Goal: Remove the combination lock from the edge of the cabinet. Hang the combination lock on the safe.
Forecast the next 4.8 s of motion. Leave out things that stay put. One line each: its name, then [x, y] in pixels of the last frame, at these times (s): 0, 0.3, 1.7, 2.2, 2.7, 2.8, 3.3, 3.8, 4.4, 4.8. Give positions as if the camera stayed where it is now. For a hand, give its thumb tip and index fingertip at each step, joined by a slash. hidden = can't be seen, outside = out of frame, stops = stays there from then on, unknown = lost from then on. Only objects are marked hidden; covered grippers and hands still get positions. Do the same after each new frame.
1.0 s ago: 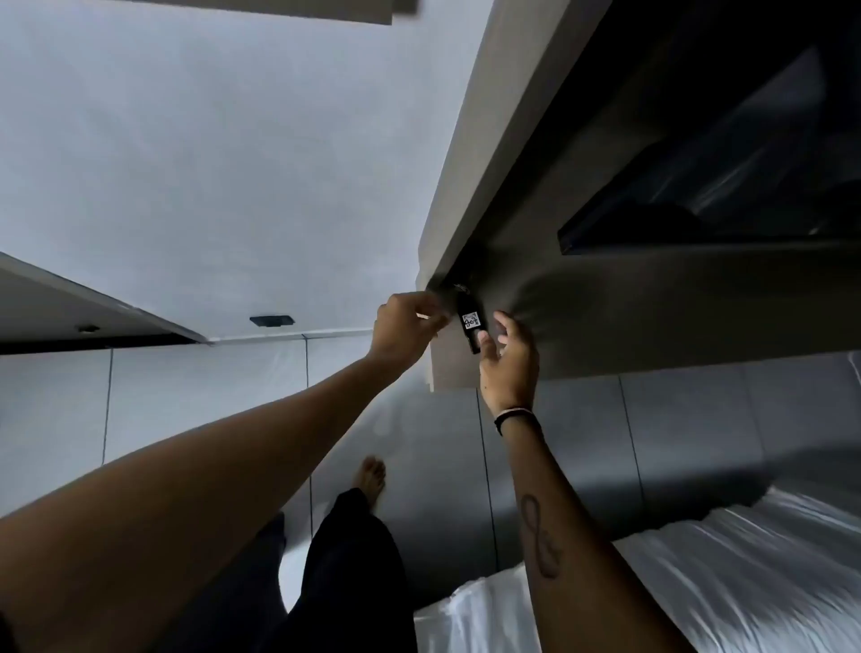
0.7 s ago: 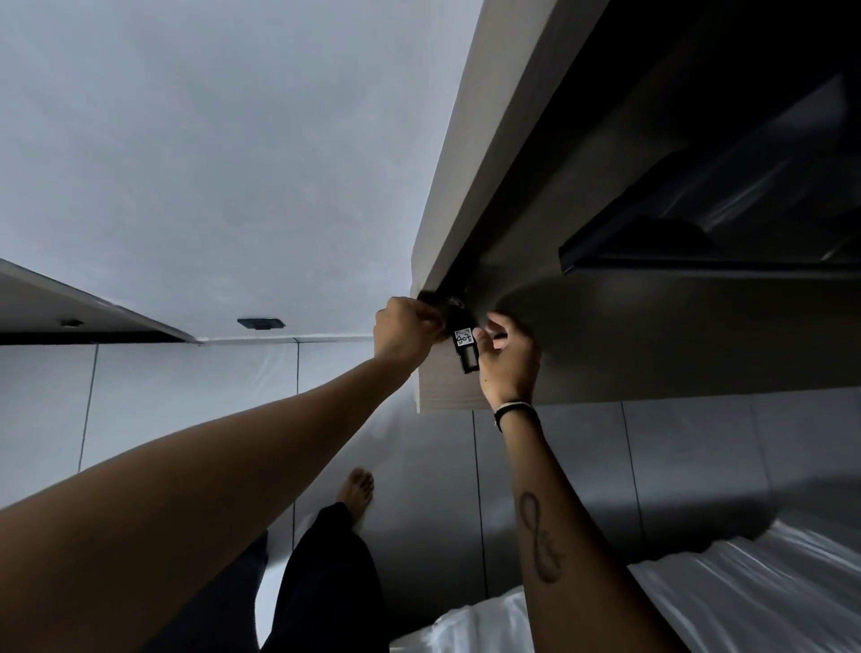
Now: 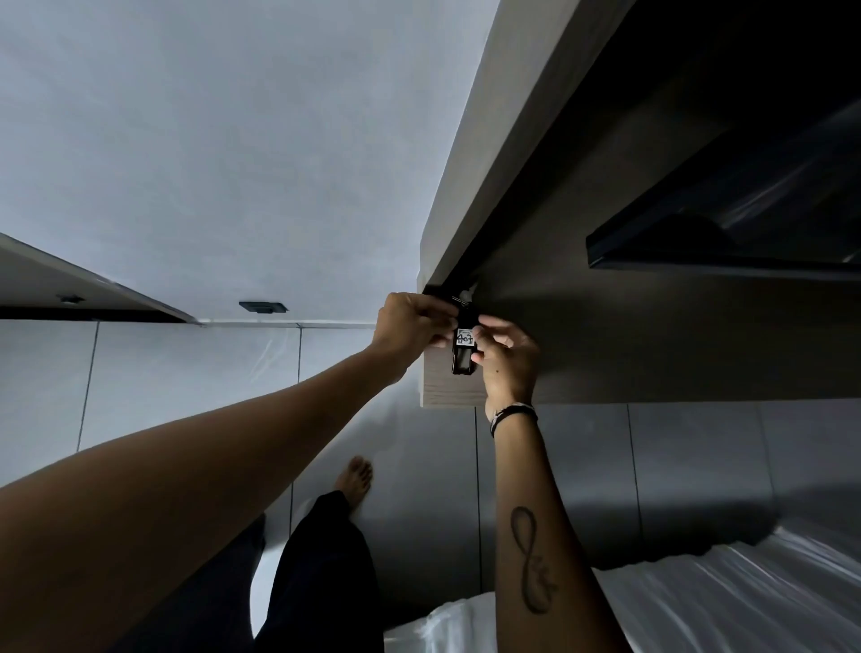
black lock-shaped key fob with white label and key ring: [464, 338] [447, 348] hidden hidden hidden hidden hidden hidden hidden hidden
right hand: [477, 332]/[478, 324] [459, 340]/[464, 332] unknown

